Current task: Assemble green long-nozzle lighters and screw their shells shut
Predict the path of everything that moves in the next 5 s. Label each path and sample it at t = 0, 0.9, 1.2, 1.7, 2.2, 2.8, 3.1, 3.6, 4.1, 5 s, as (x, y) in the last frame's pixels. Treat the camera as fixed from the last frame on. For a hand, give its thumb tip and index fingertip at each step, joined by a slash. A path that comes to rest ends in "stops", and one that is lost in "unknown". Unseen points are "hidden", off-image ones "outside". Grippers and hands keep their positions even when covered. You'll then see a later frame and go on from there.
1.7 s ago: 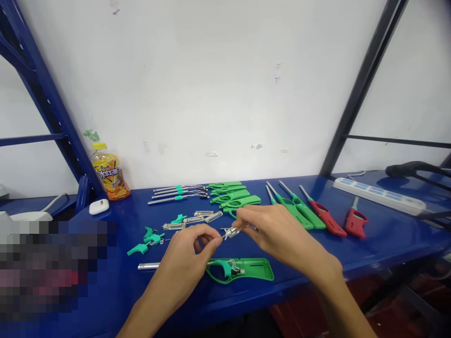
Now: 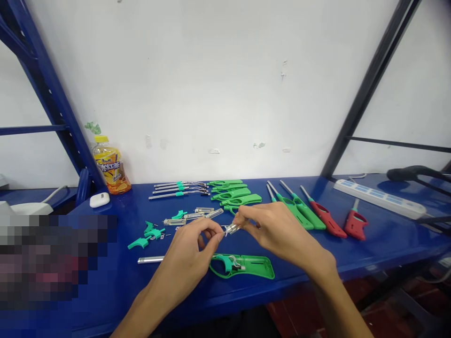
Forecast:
clear plastic fuel tank: (235, 226) (234, 227) (233, 228) (243, 237) (250, 247) (249, 247) (252, 242) (242, 241) (245, 254) (244, 253)
left hand: (221, 232)/(226, 240) (221, 231)/(226, 240) (222, 231)/(226, 239) (203, 240)/(209, 238) (204, 257)/(209, 264) (205, 260)/(209, 271) (206, 262)/(207, 271) (192, 257)/(194, 267) (194, 259)/(202, 255) (195, 254)/(211, 262)
right hand: (244, 222)/(238, 228) (243, 221)/(238, 228) (241, 223)/(237, 230) (245, 241)/(243, 240) (250, 260)/(247, 252) (252, 259)/(248, 253) (252, 255)/(250, 251) (241, 241)/(234, 242) (250, 263)/(249, 257) (251, 256)/(248, 257)

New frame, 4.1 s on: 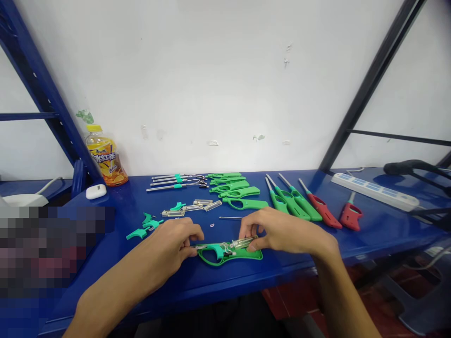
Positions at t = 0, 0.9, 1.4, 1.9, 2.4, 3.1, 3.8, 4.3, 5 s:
left hand: (192, 249)/(200, 245) (194, 243)/(210, 251) (222, 254)/(225, 253) (223, 254)/(227, 253) (222, 253)/(227, 252) (221, 252)/(229, 252) (222, 253)/(228, 254) (223, 252)/(226, 259) (223, 252)/(229, 255)
right hand: (247, 252)/(246, 246) (249, 245)/(245, 246) (251, 243)/(245, 247) (251, 245)/(246, 245) (250, 245)/(246, 246) (250, 244)/(246, 246) (257, 244)/(247, 248) (259, 246)/(248, 255) (248, 219)/(246, 220)

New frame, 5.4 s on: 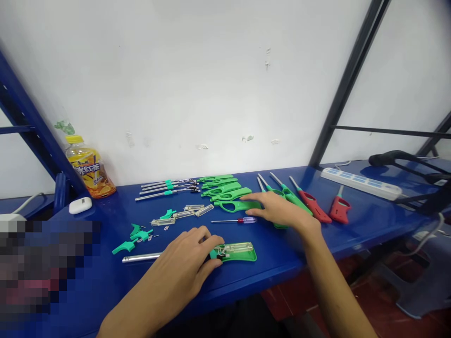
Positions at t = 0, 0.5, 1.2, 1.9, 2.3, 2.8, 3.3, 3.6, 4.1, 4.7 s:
green lighter shell cover: (240, 205) (240, 211) (237, 215) (237, 217) (239, 215) (239, 217) (240, 214) stops
left hand: (217, 256)/(225, 249) (198, 239)/(207, 237) (184, 234)/(192, 234) (195, 245)/(205, 247) (202, 250)/(206, 256) (201, 246)/(204, 256) (201, 246)/(204, 258) (201, 245)/(205, 258) (200, 244)/(205, 257) (197, 244)/(204, 258)
right hand: (247, 209)/(239, 199) (247, 211)/(239, 207) (242, 216)/(247, 215) (241, 218)/(245, 214) (240, 221)/(241, 212) (243, 219)/(243, 212) (242, 220)/(244, 211) (243, 218)/(242, 212) (243, 218)/(243, 213) (246, 204)/(241, 208)

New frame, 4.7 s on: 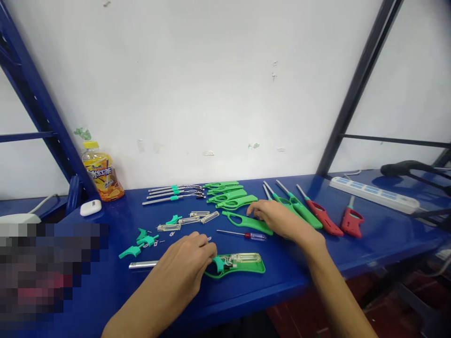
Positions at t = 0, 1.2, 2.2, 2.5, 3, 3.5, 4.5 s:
green lighter shell cover: (249, 223) (246, 223) (242, 218) (226, 250) (230, 254) (228, 264) (230, 266)
left hand: (202, 252)/(209, 267) (206, 252)/(211, 266) (198, 239)/(209, 225) (194, 244)/(208, 242) (193, 255)/(203, 254) (194, 262)/(202, 263) (195, 263)/(205, 265)
right hand: (253, 212)/(247, 216) (243, 227)/(242, 227) (245, 214)/(246, 220) (225, 250)/(224, 259) (225, 270)/(221, 252) (229, 286)/(228, 263) (232, 288)/(231, 263)

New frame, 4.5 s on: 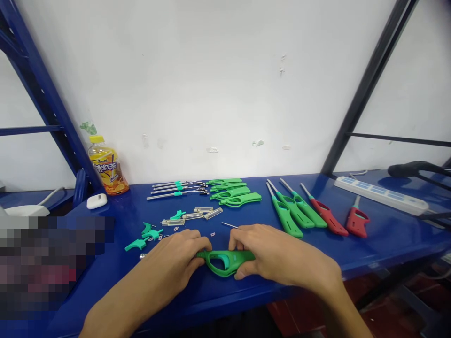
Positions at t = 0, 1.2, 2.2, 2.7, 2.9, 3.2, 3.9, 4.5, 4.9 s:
green lighter shell cover: (234, 261) (238, 263) (239, 238) (255, 201) (254, 203) (255, 201) (251, 205) (241, 234) (238, 233)
green lighter body with metal nozzle: (230, 266) (234, 267) (236, 262) stops
left hand: (199, 257)/(209, 259) (203, 251)/(211, 264) (211, 257)/(215, 228) (216, 256)/(223, 246) (221, 257)/(226, 254) (220, 254)/(223, 259) (218, 252)/(221, 265) stops
right hand: (236, 282)/(235, 258) (235, 282)/(238, 262) (243, 242)/(237, 240) (255, 211)/(252, 201) (245, 216)/(250, 206) (245, 211)/(257, 215) (243, 215)/(255, 219) (241, 246)/(250, 244) (237, 258)/(241, 256)

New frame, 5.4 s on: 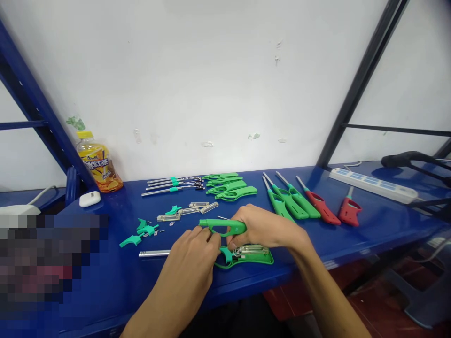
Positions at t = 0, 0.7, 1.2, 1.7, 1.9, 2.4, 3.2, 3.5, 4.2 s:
green lighter shell cover: (230, 226) (230, 226) (231, 225) (231, 225) (231, 225) (230, 225) (230, 226) (230, 226) (240, 208)
right hand: (232, 250)/(234, 252) (232, 250)/(234, 251) (232, 251)/(234, 251) (232, 250)/(234, 250) (232, 250)/(234, 250) (232, 251)/(232, 251) (232, 251)/(233, 251) (232, 252)/(236, 250) (228, 225)/(229, 205)

